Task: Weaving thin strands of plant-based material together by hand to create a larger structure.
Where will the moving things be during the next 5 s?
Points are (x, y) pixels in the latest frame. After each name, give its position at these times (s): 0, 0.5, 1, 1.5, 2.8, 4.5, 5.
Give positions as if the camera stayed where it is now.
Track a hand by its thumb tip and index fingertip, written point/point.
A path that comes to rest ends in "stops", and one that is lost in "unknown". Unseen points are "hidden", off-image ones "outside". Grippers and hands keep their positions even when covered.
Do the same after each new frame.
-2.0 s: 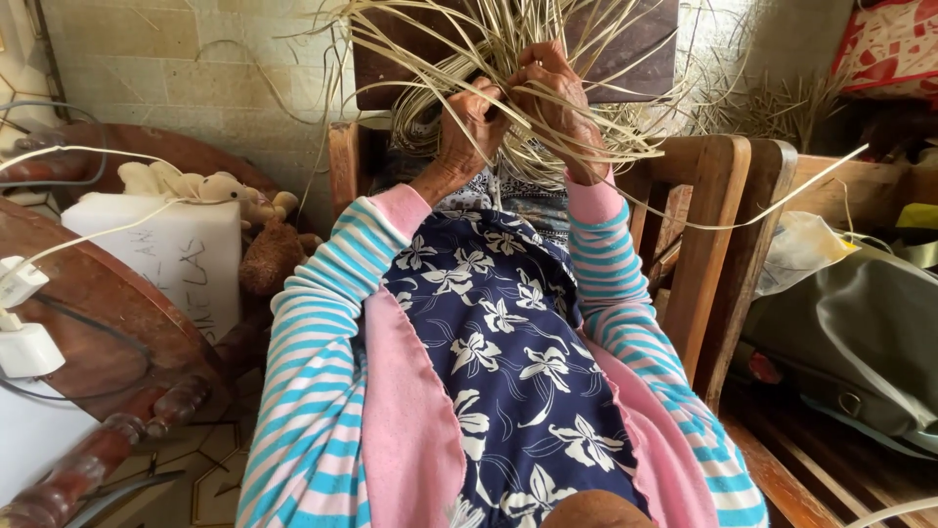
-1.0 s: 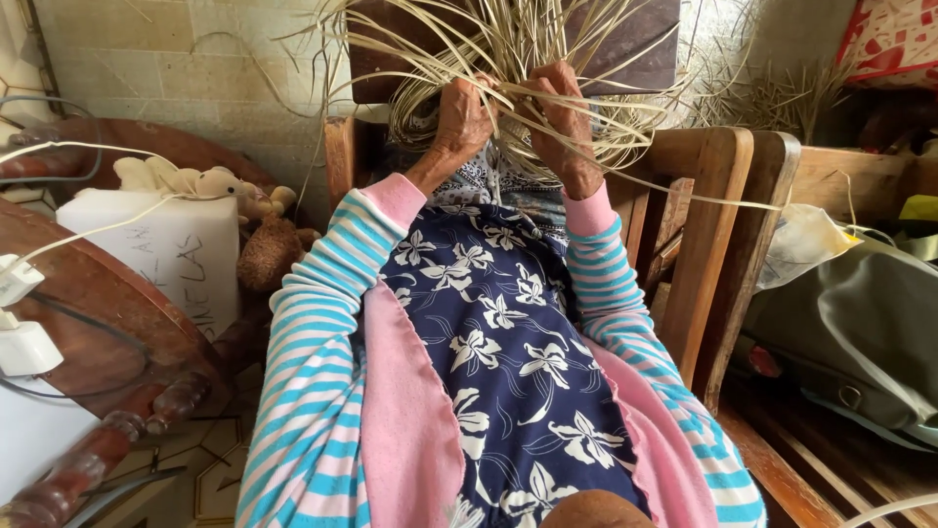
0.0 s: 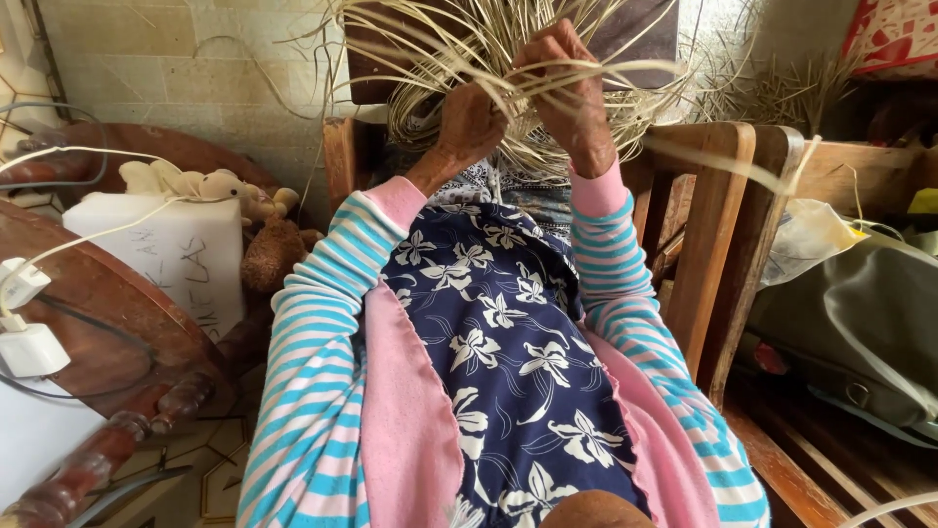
partly woven straw piece with loose strands: (516, 106) (511, 109) (514, 106) (514, 110) (524, 89) stops
left hand: (498, 98)/(505, 107) (495, 88)/(490, 100) (494, 99)/(491, 94) (505, 78)/(499, 75) (499, 69)/(498, 54) unknown
right hand: (548, 57)/(534, 56) (519, 99)/(512, 101) (516, 69)/(524, 84) (490, 142)/(502, 88) (507, 159)/(529, 116) (548, 188)/(564, 145) (572, 161)/(575, 131)

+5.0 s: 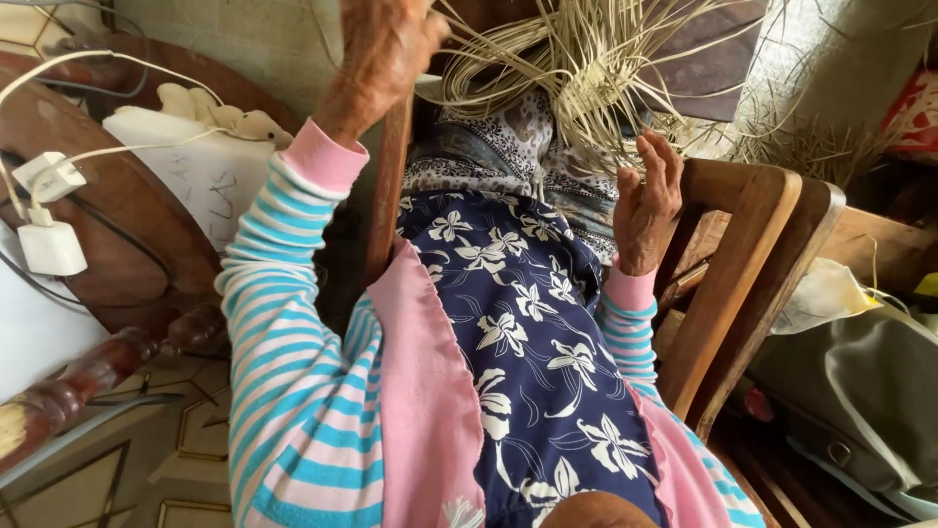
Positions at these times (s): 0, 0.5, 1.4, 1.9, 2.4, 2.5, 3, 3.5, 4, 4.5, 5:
long pale straw strand: hidden hidden hidden hidden hidden hidden (472, 195) (528, 175) (530, 204) (449, 83) (355, 140)
right hand: (630, 167)/(638, 139) (629, 169)/(643, 148) (603, 181)/(608, 164) (614, 188)/(621, 167) (598, 190)/(601, 171) (565, 215)/(561, 182) (578, 275)/(569, 267) (564, 237)/(556, 209) (554, 205)/(543, 212) (825, 94)/(809, 94) (872, 140)/(864, 120)

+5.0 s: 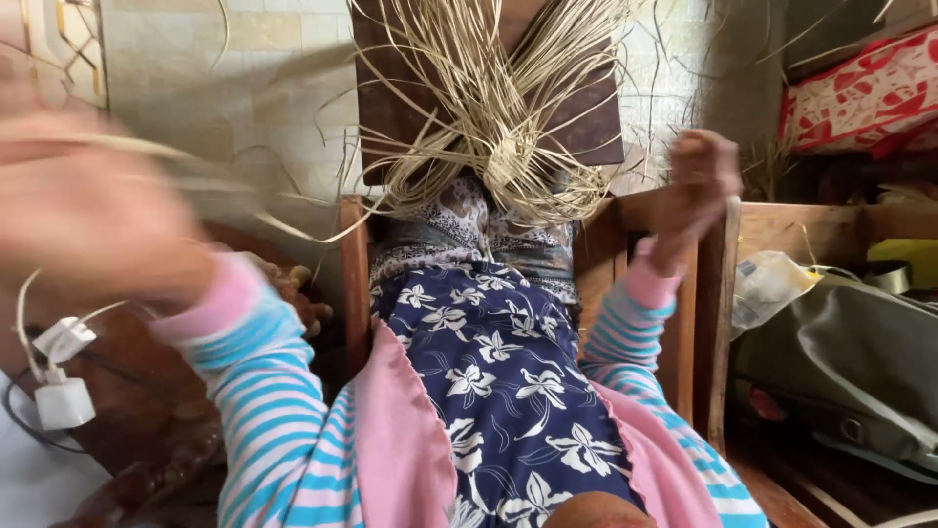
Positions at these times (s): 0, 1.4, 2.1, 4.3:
long pale straw strand: (300, 232) (434, 102) (550, 113) (584, 235)
right hand: (697, 144)/(686, 132) (763, 126)/(749, 133) (540, 162)/(537, 170) (662, 291)/(654, 306)

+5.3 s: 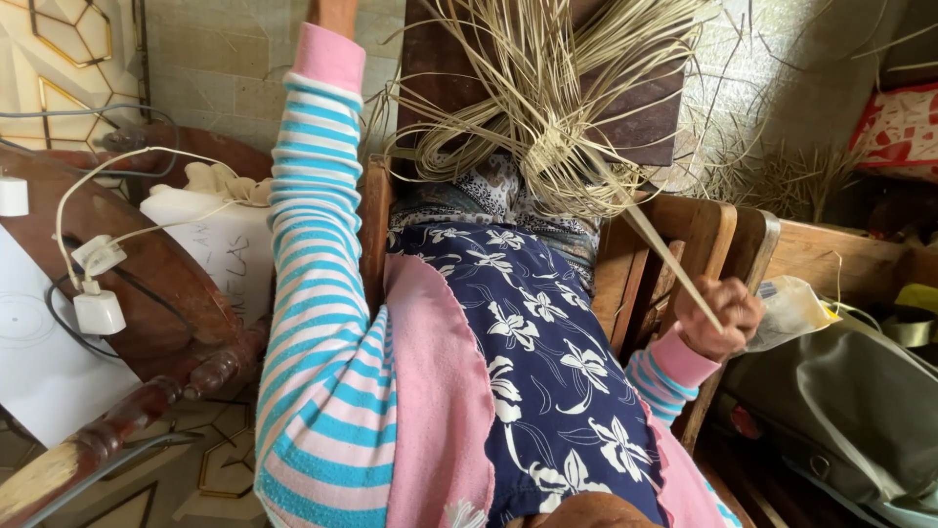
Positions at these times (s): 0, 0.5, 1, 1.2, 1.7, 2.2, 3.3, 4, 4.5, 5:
partly woven straw piece with loose strands: (553, 144) (553, 144) (553, 144) (553, 144) (553, 144) (553, 144) (543, 162) stops
long pale straw strand: (645, 227) (611, 156) (572, 144) (625, 114) (603, 134) (581, 155) (534, 150) (531, 144) hidden hidden
right hand: (714, 329)/(710, 337) (606, 163)/(611, 172) (581, 150)/(587, 163) (640, 148)/(638, 162) unknown

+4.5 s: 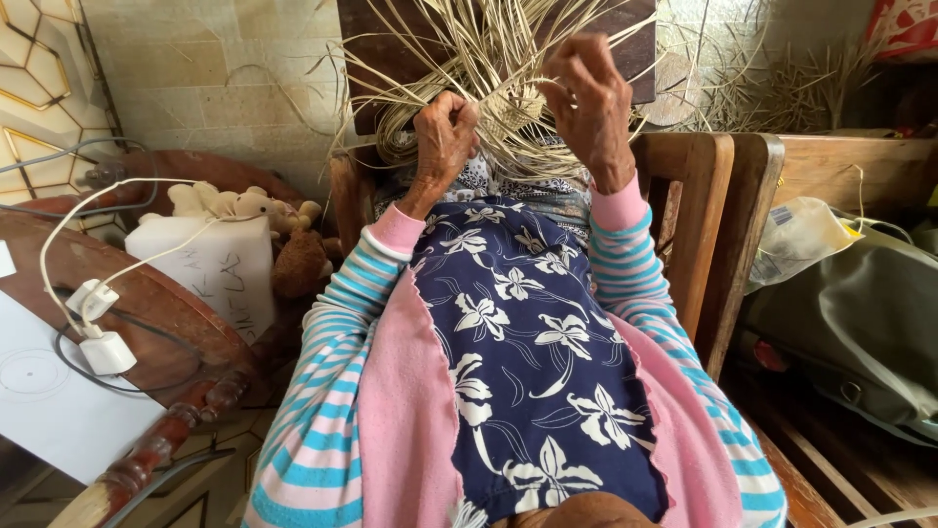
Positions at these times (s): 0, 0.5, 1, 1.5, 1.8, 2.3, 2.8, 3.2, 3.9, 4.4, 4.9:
partly woven straw piece with loose strands: (507, 106) (506, 107) (504, 110) (496, 110) (488, 112) (488, 115) (486, 114) (488, 109) (491, 112) (490, 114) (496, 107)
left hand: (475, 99)/(472, 115) (470, 99)/(473, 113) (474, 103)/(475, 122) (468, 106)/(467, 119) (480, 103)/(473, 112) (483, 111)/(478, 119) (480, 107)/(475, 115) (485, 105)/(479, 108) (489, 110)/(485, 110) (489, 100)/(487, 103) (504, 102)/(494, 99)
right hand: (547, 66)/(547, 69) (514, 165)/(505, 150) (520, 162)/(515, 133) (513, 118)/(506, 106) (497, 99)/(494, 96) (475, 104)/(478, 109) (484, 112)/(483, 109) (477, 91)/(474, 83) (478, 82)/(481, 90) (492, 106)/(487, 95) (494, 73)/(492, 75)

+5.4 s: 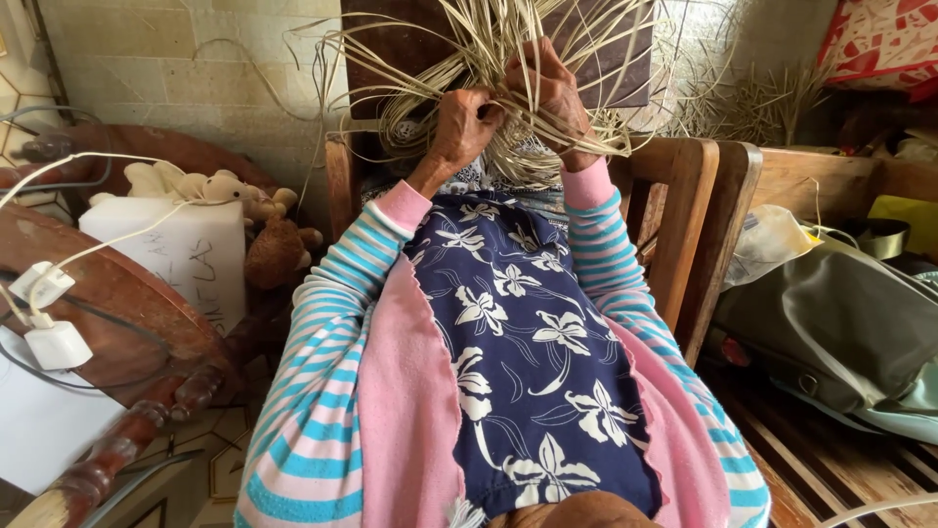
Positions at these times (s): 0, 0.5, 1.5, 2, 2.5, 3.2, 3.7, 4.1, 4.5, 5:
partly woven straw piece with loose strands: (511, 106) (520, 103) (514, 92) (491, 92) (499, 86) (499, 86) (496, 87) stops
long pale straw strand: hidden hidden hidden hidden hidden (376, 125) (181, 138) (252, 154) (498, 65) (500, 79)
left hand: (504, 102)/(502, 101) (485, 84)/(489, 99) (487, 42)/(487, 46) unknown
right hand: (497, 85)/(502, 83) (594, 119)/(584, 93) (521, 147)/(512, 118) (516, 136)/(520, 113) (608, 124)/(585, 124) (476, 149)/(475, 123) (473, 130)/(458, 99) (470, 150)/(462, 106) (533, 114)/(500, 102) (510, 103)/(520, 83)

